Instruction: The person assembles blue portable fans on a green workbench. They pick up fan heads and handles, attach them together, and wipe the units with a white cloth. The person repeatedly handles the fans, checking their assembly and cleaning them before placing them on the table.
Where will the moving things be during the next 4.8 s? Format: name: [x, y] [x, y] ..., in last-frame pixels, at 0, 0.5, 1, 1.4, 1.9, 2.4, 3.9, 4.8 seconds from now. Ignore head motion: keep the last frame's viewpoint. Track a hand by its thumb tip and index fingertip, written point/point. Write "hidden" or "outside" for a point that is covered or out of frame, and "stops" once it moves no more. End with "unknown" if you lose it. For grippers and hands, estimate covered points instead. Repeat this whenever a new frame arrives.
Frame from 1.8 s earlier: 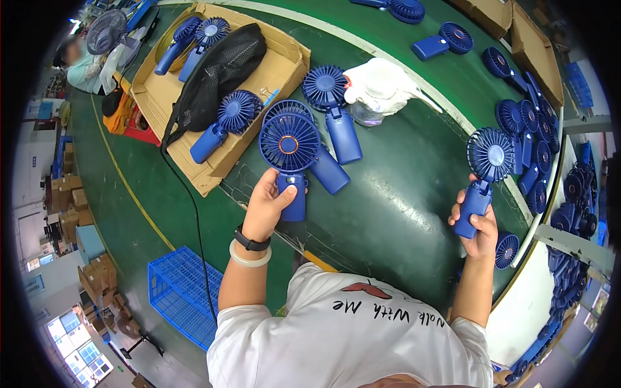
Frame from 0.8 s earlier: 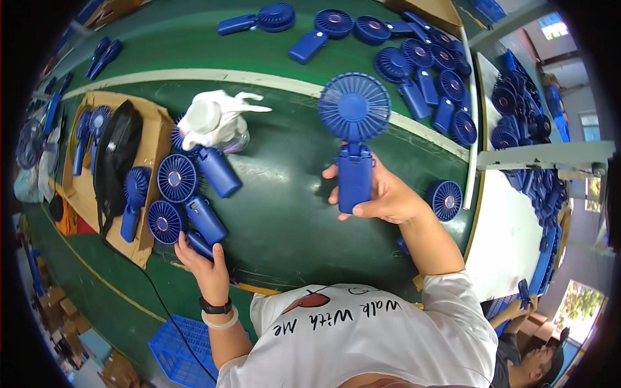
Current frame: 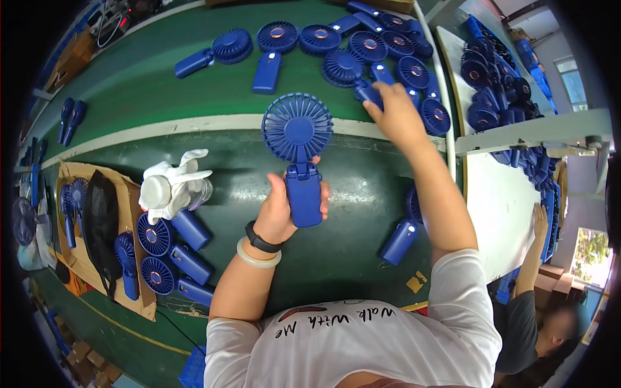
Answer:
blue portable fan: [301, 155] [280, 157] [287, 154] [287, 154] [281, 150] [275, 159] [259, 166] [268, 173]
blue portable fan: [353, 79] [339, 109] [356, 148] [352, 151] [350, 151] [308, 150] [287, 152] [296, 151]
blue portable fan: [273, 52] [273, 52] [273, 52] [273, 52] [273, 52] [273, 52] [361, 142] [364, 145]
left hand: [265, 171]/[318, 157] [299, 182]/[292, 153] [303, 180]/[295, 152] [302, 181]/[292, 150] [315, 196]/[301, 166] [281, 204]/[309, 157] [271, 211]/[300, 151] [300, 219]/[308, 157]
right hand: [368, 103]/[377, 85] [363, 122]/[347, 120] [374, 185]/[353, 161] [351, 187]/[344, 162] [345, 184]/[342, 161] [337, 159]/[334, 140] [375, 165]/[347, 144] [352, 168]/[353, 144]

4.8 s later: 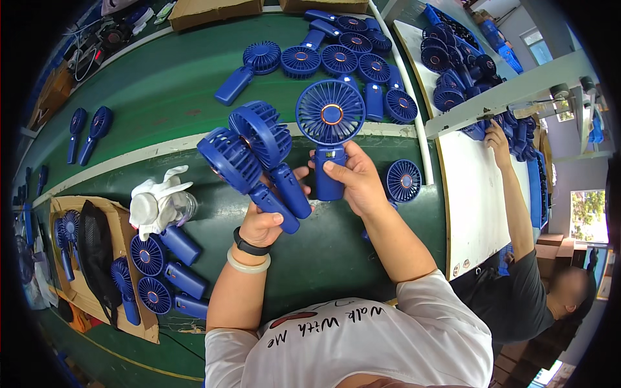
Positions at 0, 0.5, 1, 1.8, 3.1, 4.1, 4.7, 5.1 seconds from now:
blue portable fan: [247, 178] [285, 178] [325, 212] [389, 220] hidden hidden hidden hidden
blue portable fan: [272, 155] [315, 158] [349, 183] [413, 191] hidden hidden hidden hidden
blue portable fan: [330, 136] [372, 162] [417, 186] [454, 196] hidden hidden hidden hidden
blue portable fan: [398, 188] [398, 188] [398, 188] hidden [350, 161] [281, 158] [260, 152] [271, 154]
blue portable fan: [250, 69] [250, 69] [250, 69] [250, 69] [250, 69] [250, 69] [296, 97] [374, 155]
left hand: [283, 218]/[284, 160] [326, 226]/[317, 178] [367, 252]/[355, 203] [403, 265]/[404, 222] [324, 195]/[345, 182] [296, 180]/[285, 159] [276, 173]/[269, 156] [283, 175]/[278, 160]
right hand: [326, 164]/[324, 142] [365, 185]/[359, 163] [400, 206]/[400, 180] [429, 239]/[431, 199] [460, 186]/[466, 174] [274, 98]/[271, 75] [351, 107]/[335, 98] [387, 189]/[398, 164]

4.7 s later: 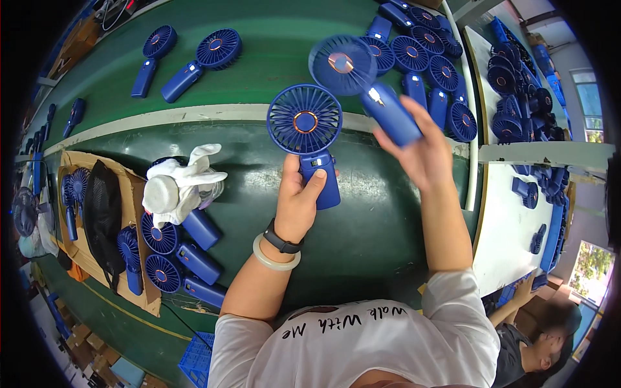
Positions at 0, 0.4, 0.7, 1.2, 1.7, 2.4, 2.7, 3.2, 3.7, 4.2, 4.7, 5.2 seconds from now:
blue portable fan: [310, 142] [322, 146] [323, 144] [304, 140] [303, 149] [299, 151] [297, 145] [298, 157] [289, 156] [292, 157] [300, 159] [454, 220]
blue portable fan: [361, 85] [426, 169] [423, 140] [403, 121] [384, 129] [374, 132] [326, 127] [339, 138] [326, 132] [330, 133] [339, 136] [446, 202]
blue portable fan: [412, 70] [412, 70] [412, 70] [412, 70] [412, 70] [412, 70] [413, 68] [416, 109] [399, 127] [396, 126] [393, 128] [428, 182]
left hand: [324, 169]/[318, 146] [331, 173]/[327, 154] [332, 174]/[328, 152] [344, 183]/[328, 157] [345, 198]/[336, 166] [343, 202]/[333, 148] [338, 197]/[319, 147] [340, 215]/[334, 159] [336, 208]/[318, 150] [341, 208]/[328, 159] [347, 212]/[336, 161] [402, 266]/[408, 212]
right hand: [421, 115]/[403, 99] [428, 206]/[447, 184] [440, 169]/[412, 145] [411, 145]/[382, 132] [374, 156]/[372, 135] [366, 161]/[361, 143] [399, 92]/[418, 79] [445, 139]/[406, 118] [387, 154]/[382, 134] [383, 153]/[382, 135] [381, 153]/[376, 136] [444, 258]/[423, 206]

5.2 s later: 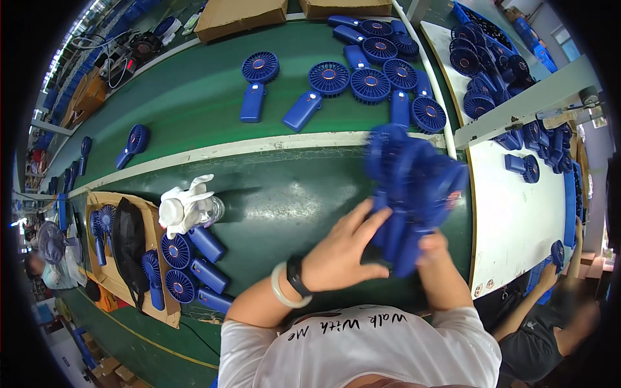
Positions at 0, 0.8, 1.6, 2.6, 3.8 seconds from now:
blue portable fan: [318, 92] [320, 164] [293, 193] [294, 192] [285, 196]
blue portable fan: [366, 76] [366, 76] [325, 109] [337, 152] [340, 165]
left hand: [382, 260]/[374, 207] [295, 206]/[324, 188] [307, 216]/[302, 195] [306, 214]/[303, 195] [319, 236]/[310, 194]
right hand: [421, 244]/[396, 200] [492, 175]/[506, 161] [316, 126]/[323, 101] [375, 159]/[337, 170] [341, 189]/[336, 174]

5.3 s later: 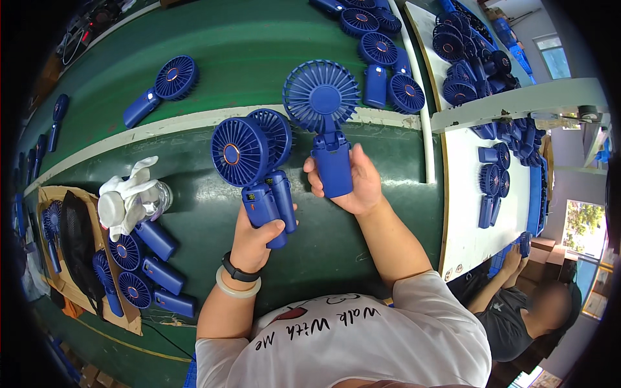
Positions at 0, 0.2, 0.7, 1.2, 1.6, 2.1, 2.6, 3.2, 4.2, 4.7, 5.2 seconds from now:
blue portable fan: [249, 177] [247, 177] [244, 178] [241, 190] [242, 192] [319, 199] [352, 162] [345, 157] [474, 211] [478, 192] [478, 192]
blue portable fan: [273, 163] [271, 162] [268, 162] [268, 161] [270, 161] [294, 160] [320, 152] [312, 147] [478, 176] [492, 182] [492, 182]
blue portable fan: [325, 124] [332, 125] [324, 135] [324, 136] [323, 136] [279, 125] [286, 156] [282, 152] [460, 179] [504, 191] [504, 191]
blue portable fan: [164, 88] [164, 88] [164, 88] [164, 88] [164, 88] [164, 88] [164, 88] [164, 88] [164, 88] [325, 77] [288, 117]
left hand: [284, 222]/[272, 185] [283, 222]/[271, 185] [282, 222]/[269, 185] [289, 235]/[272, 183] [290, 239]/[273, 181] [318, 241]/[282, 183] [313, 235]/[276, 174] [304, 227]/[281, 180] [321, 207]/[304, 155] [301, 102]/[302, 96] [282, 164]/[292, 137]
right hand: [356, 147]/[317, 138] [349, 147]/[319, 138] [320, 160]/[316, 142] [322, 162]/[318, 144] [321, 161]/[315, 143] [296, 250]/[282, 184] [370, 204]/[297, 167] [367, 186]/[297, 163] [452, 233]/[469, 207] [467, 208]/[489, 199] [352, 105]/[362, 84]

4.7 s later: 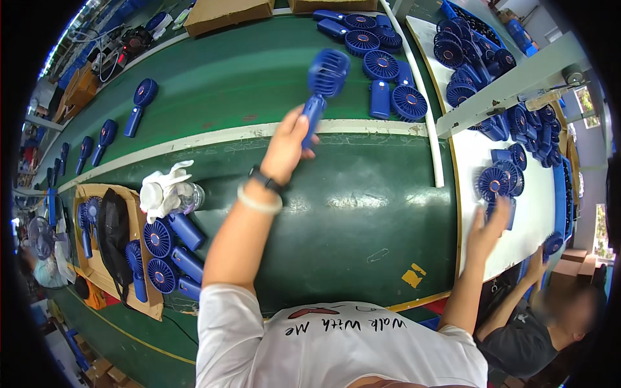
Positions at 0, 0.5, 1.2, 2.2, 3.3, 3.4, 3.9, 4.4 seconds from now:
blue portable fan: [322, 94] [285, 121] [276, 115] [347, 180] [351, 198] stops
blue portable fan: [380, 81] [375, 77] [355, 94] outside stops
blue portable fan: [408, 95] [408, 95] [408, 95] [408, 95] [318, 133] [316, 131] [315, 127] [315, 126]
blue portable fan: [352, 37] [352, 37] [352, 37] [352, 37] [352, 37] [348, 37] [344, 58] [362, 76]
left hand: [308, 117]/[311, 113] [288, 167]/[300, 146] [298, 149]/[294, 130] [336, 197]/[343, 163] [320, 168]/[304, 141] [318, 166]/[300, 138] [319, 162]/[302, 136] [304, 150]/[301, 137]
right hand: [478, 208]/[500, 196] [357, 117]/[362, 97] [369, 121]/[379, 98] [352, 69]/[367, 48] [337, 52]/[337, 53] [342, 54]/[350, 34] [346, 86]/[348, 61] [374, 100]/[380, 75]

